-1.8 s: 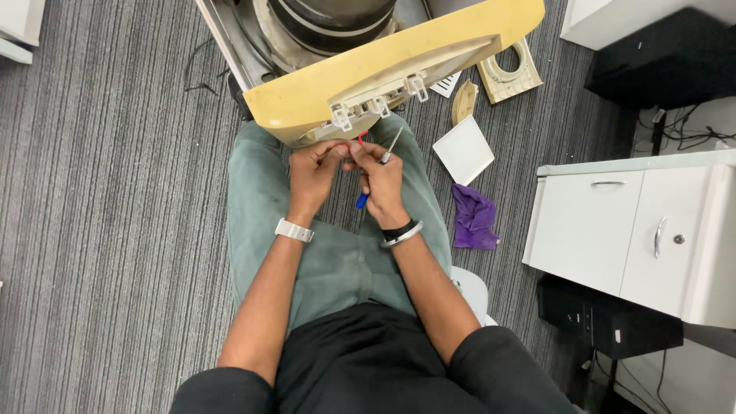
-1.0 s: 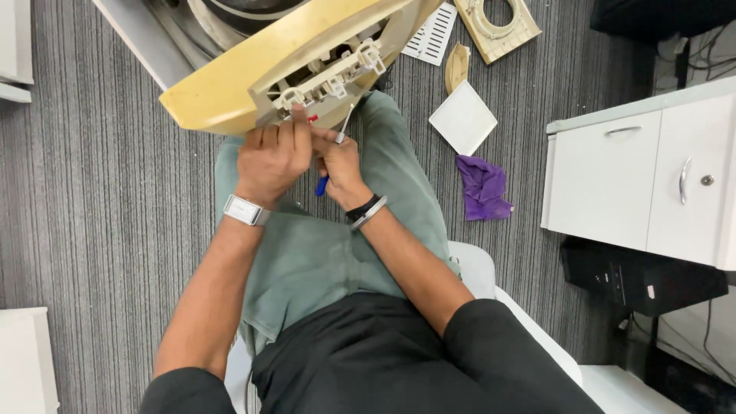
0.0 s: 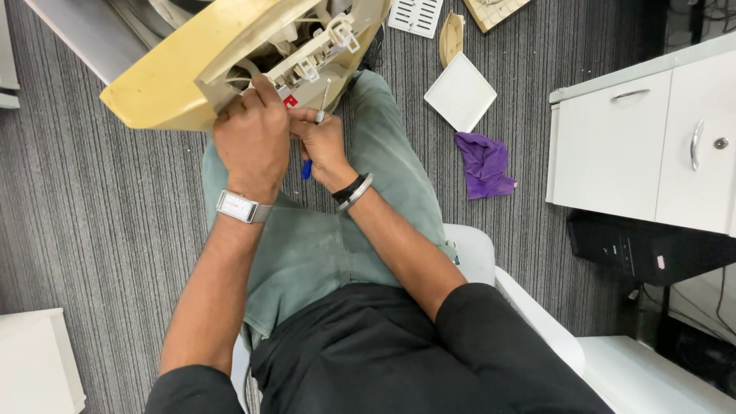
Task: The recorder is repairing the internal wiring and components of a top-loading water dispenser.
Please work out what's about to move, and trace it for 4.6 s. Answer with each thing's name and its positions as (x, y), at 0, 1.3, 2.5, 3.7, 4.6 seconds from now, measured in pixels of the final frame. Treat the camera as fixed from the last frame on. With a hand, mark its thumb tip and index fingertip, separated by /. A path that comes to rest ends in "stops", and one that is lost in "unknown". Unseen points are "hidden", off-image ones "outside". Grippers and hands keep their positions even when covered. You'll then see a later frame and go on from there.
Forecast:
blue-handled screwdriver: (316, 131) (317, 127) (320, 125) (323, 121) (323, 116)
left hand: (266, 103)/(254, 81) (269, 104)/(256, 87) (268, 102)/(264, 97) (273, 111)/(279, 123) (285, 102)/(287, 115)
right hand: (288, 120)/(285, 116) (288, 119)/(285, 113) (290, 108)/(286, 112) (290, 102)/(287, 105) (294, 96)/(295, 109)

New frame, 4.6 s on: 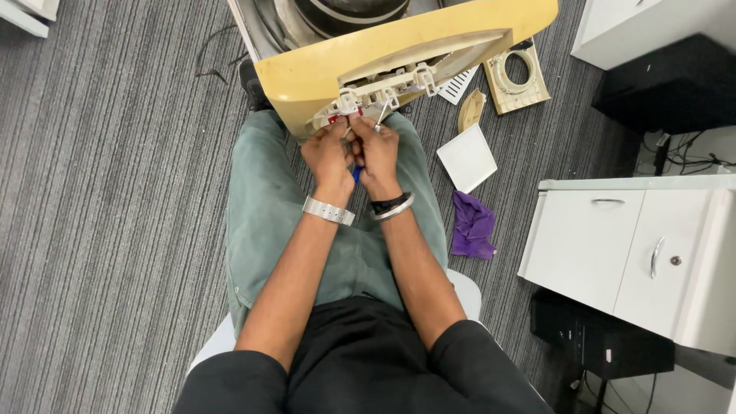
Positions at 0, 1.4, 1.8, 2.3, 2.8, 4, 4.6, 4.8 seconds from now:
blue-handled screwdriver: (373, 138) (389, 138) (366, 152) (378, 139) (392, 152) (390, 153) (412, 156) (414, 153)
small red plastic clip: (343, 117) (337, 117) (334, 123) (331, 121) (363, 135) (347, 131) (363, 142) (372, 142)
left hand: (341, 117)/(340, 128) (342, 122)/(344, 124) (343, 126)/(344, 126) (343, 124)/(346, 127) (350, 142)/(354, 143) (349, 143)/(353, 139) (362, 161)/(366, 142) (363, 152)/(357, 150)
right hand: (355, 114)/(350, 125) (365, 117)/(374, 105) (360, 130)/(348, 114) (359, 122)/(352, 105) (369, 139)/(366, 125) (365, 146)/(361, 136) (384, 140)/(378, 140) (391, 134)/(381, 137)

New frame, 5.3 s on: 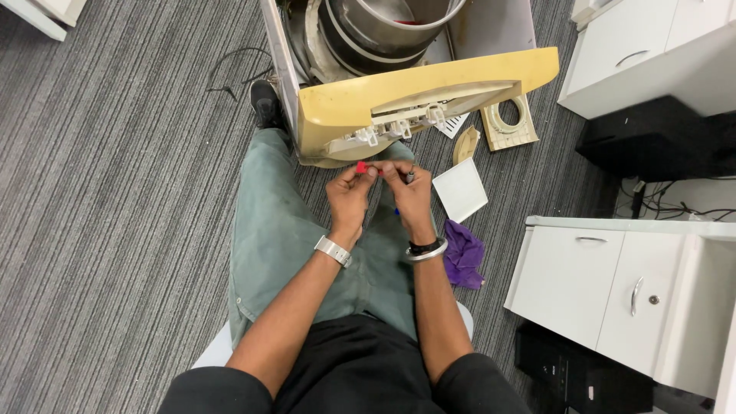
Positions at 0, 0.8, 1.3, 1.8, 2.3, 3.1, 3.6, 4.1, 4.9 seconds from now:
blue-handled screwdriver: (409, 179) (405, 175) (397, 177) (380, 173) (365, 144) (368, 147) (368, 150) (369, 151) (373, 161)
small red plastic clip: (365, 168) (367, 165) (361, 165) (351, 157) (348, 151) (342, 148) (341, 146) (334, 144) (331, 141)
left hand: (372, 168)/(374, 162) (367, 177)/(375, 179) (372, 172)/(373, 177) (358, 164)/(360, 162) (352, 157)/(356, 155) (345, 151)/(348, 154) (346, 148)/(347, 157) (338, 146)/(343, 155) (340, 145)/(340, 147)
right hand: (385, 163)/(376, 165) (382, 166)/(382, 162) (377, 167)/(377, 160) (362, 150)/(368, 130) (364, 134)/(359, 126) (352, 133)/(356, 128) (351, 137)/(351, 131) (349, 136)/(349, 131) (352, 146)/(351, 134)

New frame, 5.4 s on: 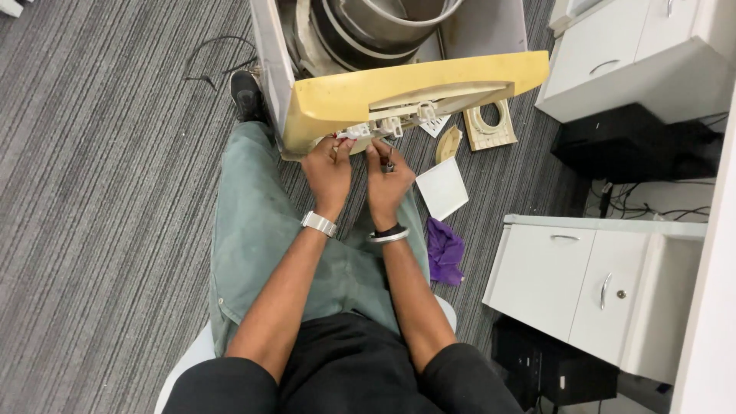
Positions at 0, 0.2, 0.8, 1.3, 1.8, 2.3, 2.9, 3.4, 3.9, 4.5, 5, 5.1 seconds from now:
small red plastic clip: (343, 137) (350, 141) (359, 140) (352, 139) (357, 145) hidden hidden hidden hidden hidden (366, 136) (367, 136)
left hand: (350, 139)/(345, 144) (356, 141)/(350, 148) (350, 142)/(344, 142) (343, 138)/(338, 137) (348, 145)/(343, 141) (359, 143)/(366, 125) (360, 136)/(358, 140) (363, 137)/(360, 119) (357, 142)/(362, 122) (350, 149)/(347, 125) stops
right hand: (371, 147)/(376, 139) (371, 141)/(374, 136) (368, 139)/(363, 138) stops

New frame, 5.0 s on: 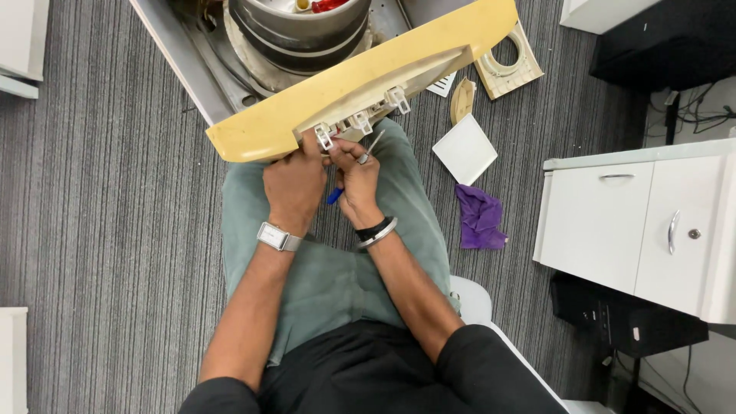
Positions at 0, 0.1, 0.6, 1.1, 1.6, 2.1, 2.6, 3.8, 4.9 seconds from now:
blue-handled screwdriver: (357, 166) (357, 166) (357, 163) (360, 163) (363, 162) (367, 167) (358, 171) (349, 175) (334, 162)
small red plastic clip: (335, 136) (335, 136) (329, 142) (323, 148) hidden hidden hidden (310, 144) (311, 129)
left hand: (317, 153)/(306, 139) (316, 156)/(306, 136) (314, 154)/(302, 131) (311, 171)/(301, 170) (322, 149)/(322, 151) (321, 141)/(319, 142) (318, 143)/(319, 145) (290, 146)/(293, 153) (300, 147)/(288, 143)
right hand: (333, 147)/(332, 143) (333, 146)/(332, 142) (332, 147)/(329, 144) (332, 146)/(332, 140) (335, 148)/(334, 141) (340, 146)/(342, 132) (333, 155)/(341, 130) (327, 161)/(328, 133) (307, 143)/(319, 127)

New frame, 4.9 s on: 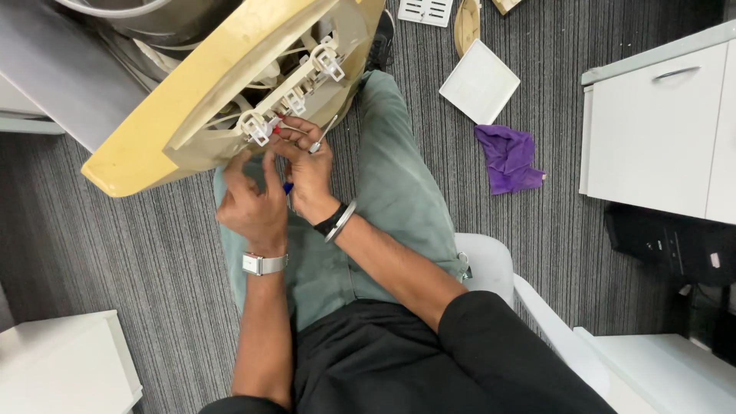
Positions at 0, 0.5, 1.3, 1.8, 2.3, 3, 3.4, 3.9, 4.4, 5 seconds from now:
blue-handled screwdriver: (311, 154) (310, 156) (304, 157) (305, 153) (307, 164) (307, 150) (308, 151) (309, 155) (314, 140) (311, 128)
small red plastic clip: (277, 125) (279, 126) (273, 123) (273, 121) (275, 128) (274, 113) (273, 105) (279, 107) (282, 96) (283, 83)
left hand: (261, 150)/(248, 148) (261, 137)/(249, 132) (251, 136)/(236, 113) (249, 140)/(241, 111) (251, 141)/(243, 113) (269, 118)/(230, 99) (269, 118)/(224, 97) (273, 119)/(231, 99) (265, 106)/(231, 87) (253, 96)/(223, 79)
right hand: (275, 141)/(286, 121) (280, 134)/(290, 119) (278, 132)/(281, 121) (277, 125)/(282, 120) (282, 125)/(283, 117) (280, 124)/(282, 108) (283, 133)/(279, 108) (286, 146)/(281, 107) (290, 133)/(283, 99) (289, 120)/(284, 82)

